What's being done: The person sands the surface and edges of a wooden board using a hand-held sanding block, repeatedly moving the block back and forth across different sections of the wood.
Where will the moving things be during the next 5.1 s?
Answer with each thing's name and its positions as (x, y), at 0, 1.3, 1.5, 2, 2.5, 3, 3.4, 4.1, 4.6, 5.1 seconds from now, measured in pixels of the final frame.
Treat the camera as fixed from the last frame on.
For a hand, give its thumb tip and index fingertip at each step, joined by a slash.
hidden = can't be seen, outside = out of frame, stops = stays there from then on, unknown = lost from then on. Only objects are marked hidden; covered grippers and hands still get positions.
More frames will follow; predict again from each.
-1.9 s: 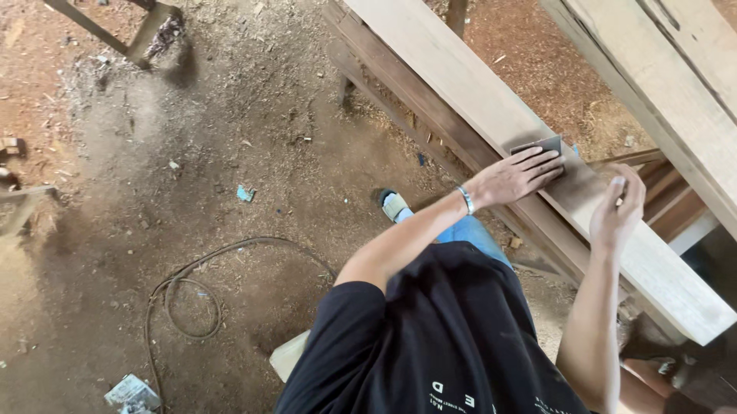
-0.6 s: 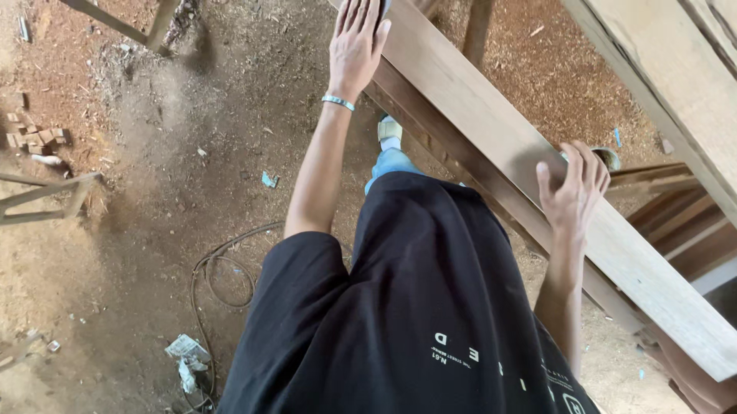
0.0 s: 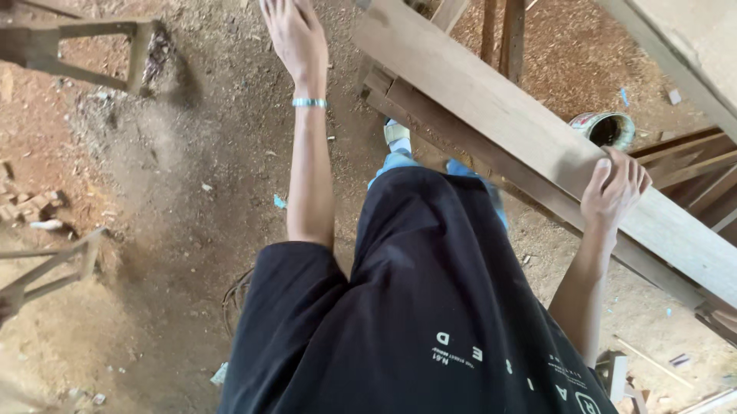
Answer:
dark sanding block: hidden (433, 59) (415, 49) (431, 92) (384, 79) (276, 35) (316, 61) (325, 37) (314, 54) (315, 66)
left hand: outside (458, 94)/(455, 44) (433, 73)/(434, 34) (448, 109)/(445, 77) (412, 110)/(401, 68) (301, 54)/(288, 25) (344, 88)/(336, 52) (342, 73)/(344, 43) (332, 84)/(334, 52) (332, 85)/(330, 53)
right hand: (607, 162)/(606, 151) (588, 200)/(610, 197) (587, 194)/(607, 189) (531, 206)/(580, 167) (478, 175)/(520, 132) (455, 181)/(498, 139) (432, 180)/(481, 141) (430, 180)/(481, 151) (430, 184)/(481, 156) (448, 204)/(504, 191)

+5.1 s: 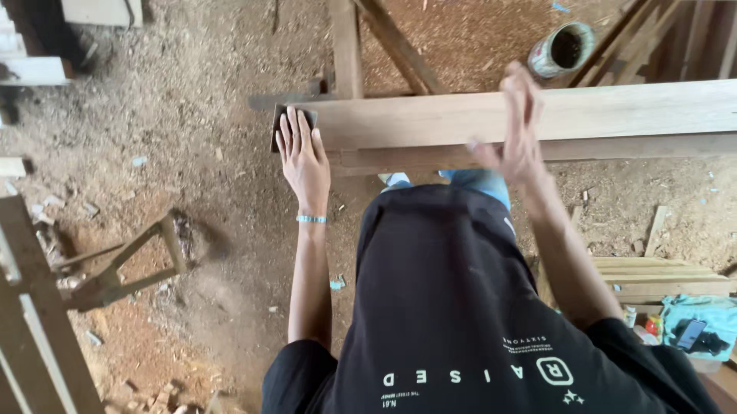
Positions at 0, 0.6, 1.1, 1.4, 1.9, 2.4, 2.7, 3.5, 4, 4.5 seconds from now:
dark sanding block: (295, 129) (303, 136) (266, 135) (336, 140) (388, 131) (360, 115) (328, 132) (256, 130) (283, 109) (289, 131)
left hand: (316, 131)/(297, 111) (330, 146)/(314, 122) (297, 141)/(275, 119) (347, 158)/(340, 133) (396, 148)/(389, 121) (377, 126)/(362, 101) (345, 144)/(331, 119) (279, 128)/(257, 111) (310, 111)/(291, 90) (315, 137)/(301, 112)
right hand: (470, 142)/(504, 93) (643, 70)/(643, 36) (543, 64)/(531, 76) (543, 65)/(530, 78) (564, 81)/(552, 93) (567, 87)/(555, 97) (562, 90)/(555, 104) (562, 65)/(556, 69) (559, 69)/(554, 87) (563, 79)/(558, 93)

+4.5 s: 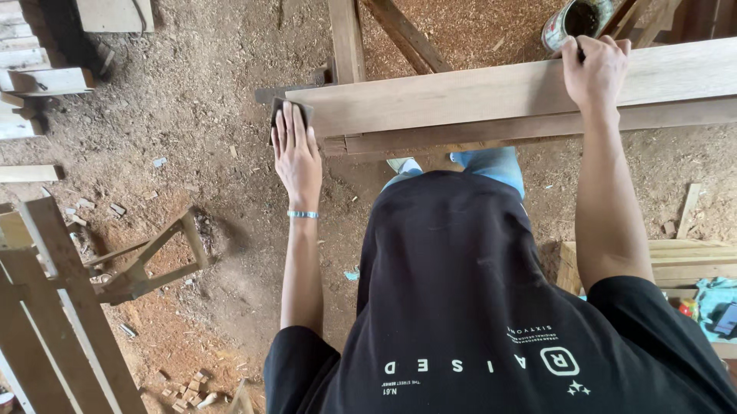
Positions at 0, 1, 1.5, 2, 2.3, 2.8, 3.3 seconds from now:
dark sanding block: (291, 121) (314, 120) (298, 112) (262, 131) (250, 96) (260, 117) hidden
left hand: (318, 125)/(303, 102) (332, 135)/(319, 114) (323, 126)/(306, 103) (278, 135)/(257, 118) (268, 102)/(251, 87) (283, 112)/(263, 98) (304, 103)/(299, 94)
right hand: (577, 47)/(572, 63) (580, 43)/(570, 60) (580, 47)/(578, 68) (560, 35)/(556, 43) (563, 35)/(561, 39) (568, 43)/(556, 52) (572, 40)/(560, 50)

